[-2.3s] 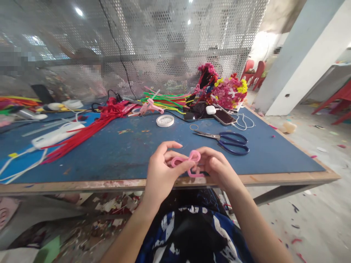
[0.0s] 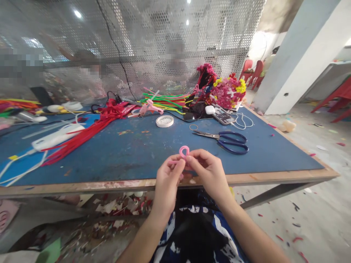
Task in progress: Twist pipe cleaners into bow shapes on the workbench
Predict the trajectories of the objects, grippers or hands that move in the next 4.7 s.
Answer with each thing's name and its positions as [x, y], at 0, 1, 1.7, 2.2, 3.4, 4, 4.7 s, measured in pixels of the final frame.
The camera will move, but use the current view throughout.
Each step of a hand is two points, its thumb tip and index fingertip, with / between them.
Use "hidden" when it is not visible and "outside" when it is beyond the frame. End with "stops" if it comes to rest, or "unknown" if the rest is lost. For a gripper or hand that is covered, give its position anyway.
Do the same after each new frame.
pink pipe cleaner bow: [183, 157] [187, 153] [182, 123] [182, 113] [179, 122] [181, 117] [182, 117]
left hand: [182, 158]/[184, 157] [186, 155]/[184, 155] [186, 127]/[181, 123] [184, 114]/[181, 114] [184, 119]/[181, 121] [184, 117]/[181, 118] [186, 114]/[183, 119]
right hand: [188, 155]/[186, 158] [188, 155]/[185, 157] [183, 124]/[184, 128] [187, 113]/[187, 118] [186, 118]/[189, 122] [186, 115]/[186, 118] [182, 125]/[184, 124]

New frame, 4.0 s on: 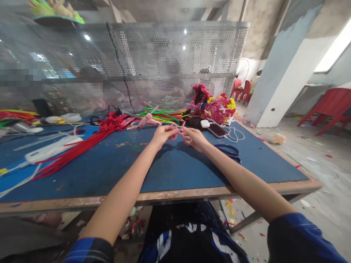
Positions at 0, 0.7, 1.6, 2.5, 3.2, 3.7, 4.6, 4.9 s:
left hand: [180, 130]/[178, 132] [182, 128]/[180, 132] [170, 119]/[181, 127] [184, 132]/[183, 132] [183, 130]/[182, 131] [183, 131]/[181, 132] [182, 137]/[181, 136] [182, 133]/[181, 133]
right hand: [182, 129]/[183, 131] [179, 138]/[181, 137] [185, 129]/[186, 131] [182, 131]/[181, 131] [183, 128]/[181, 129] [182, 131]/[181, 130] [182, 134]/[183, 139] [183, 130]/[184, 133]

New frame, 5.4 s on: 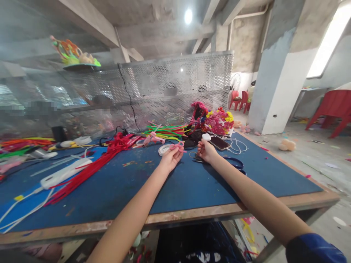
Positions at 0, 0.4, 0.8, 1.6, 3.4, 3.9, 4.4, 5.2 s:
pink pipe cleaner bow: [178, 147] [182, 147] [187, 156] [184, 168] stops
left hand: [179, 149]/[179, 146] [173, 141]/[183, 143] [173, 140]/[187, 145] [175, 143]/[173, 142] [199, 151]/[200, 145] [198, 155]/[197, 147] [196, 153]/[195, 141] [180, 134]/[179, 132]
right hand: [199, 139]/[196, 140] [203, 135]/[188, 143] [204, 136]/[186, 146] [179, 158]/[177, 154] unknown

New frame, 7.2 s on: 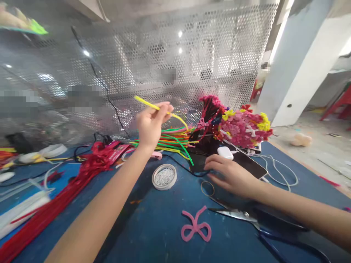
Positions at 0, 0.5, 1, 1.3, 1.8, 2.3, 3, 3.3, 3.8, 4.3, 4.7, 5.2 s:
pink pipe cleaner bow: [196, 227] [196, 227] [196, 227] [196, 227] [195, 168] stops
yellow pipe cleaner: [163, 111] [153, 203] [157, 212] [163, 218] [177, 211] [162, 203] [146, 214] [148, 262] outside outside outside outside
left hand: [166, 105]/[169, 103] [143, 179]/[144, 178] [138, 180]/[146, 181] [133, 182]/[140, 185] [137, 183]/[140, 185] [133, 182]/[134, 182] [128, 192]/[127, 197] [145, 232]/[148, 221] [147, 230]/[149, 214] [149, 225]/[150, 216] [152, 230]/[153, 222] [140, 223]/[147, 220]
right hand: [210, 174]/[204, 171] [186, 149]/[185, 149] [170, 136]/[172, 136] [185, 192]/[184, 183] [196, 177]/[193, 172] [152, 232]/[144, 222] [181, 184]/[182, 190] [152, 216]/[153, 216] [146, 230]/[143, 237] [148, 226]/[151, 223] [151, 219]/[153, 222] [149, 221]/[152, 222]

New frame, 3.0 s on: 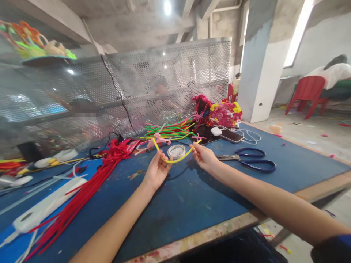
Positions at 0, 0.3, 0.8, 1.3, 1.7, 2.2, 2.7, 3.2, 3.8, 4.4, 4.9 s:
yellow pipe cleaner: [174, 161] [183, 178] [182, 180] [183, 181] [184, 184] [183, 181] [179, 175] [183, 176] [180, 175] [179, 175] [178, 170]
left hand: [161, 151]/[161, 152] [179, 161]/[178, 161] [180, 160]/[177, 159] [180, 160]/[178, 160] [182, 162]/[180, 163] [175, 158]/[177, 160] [179, 164]/[175, 162] [175, 160]/[178, 164] [176, 159]/[173, 161] [174, 159]/[173, 160] [173, 158]/[172, 159]
right hand: [192, 143]/[194, 145] [180, 155]/[181, 157] [178, 163]/[177, 167] [178, 162]/[180, 162] [179, 160]/[180, 162] [179, 158]/[181, 159] [177, 161]/[179, 164] [178, 160]/[179, 159] [179, 159]/[182, 157] [180, 158]/[185, 156] [179, 157]/[182, 155]

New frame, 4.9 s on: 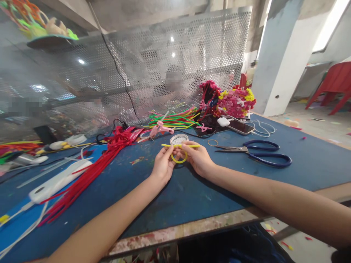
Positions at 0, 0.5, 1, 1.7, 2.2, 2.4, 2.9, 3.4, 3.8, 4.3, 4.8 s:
yellow pipe cleaner: [179, 159] [182, 159] [183, 160] [182, 156] [175, 152] [175, 153] [177, 153] [181, 152] [178, 150] [179, 150] [175, 148]
right hand: [181, 145]/[184, 143] [178, 149]/[180, 146] [179, 148]/[180, 149] [180, 145]/[184, 144] [182, 144]/[189, 145] [181, 144]/[189, 145] [198, 122]/[198, 127] [184, 146]/[184, 148] [184, 151]/[186, 152] [184, 145]/[187, 145] [182, 147]/[178, 149]

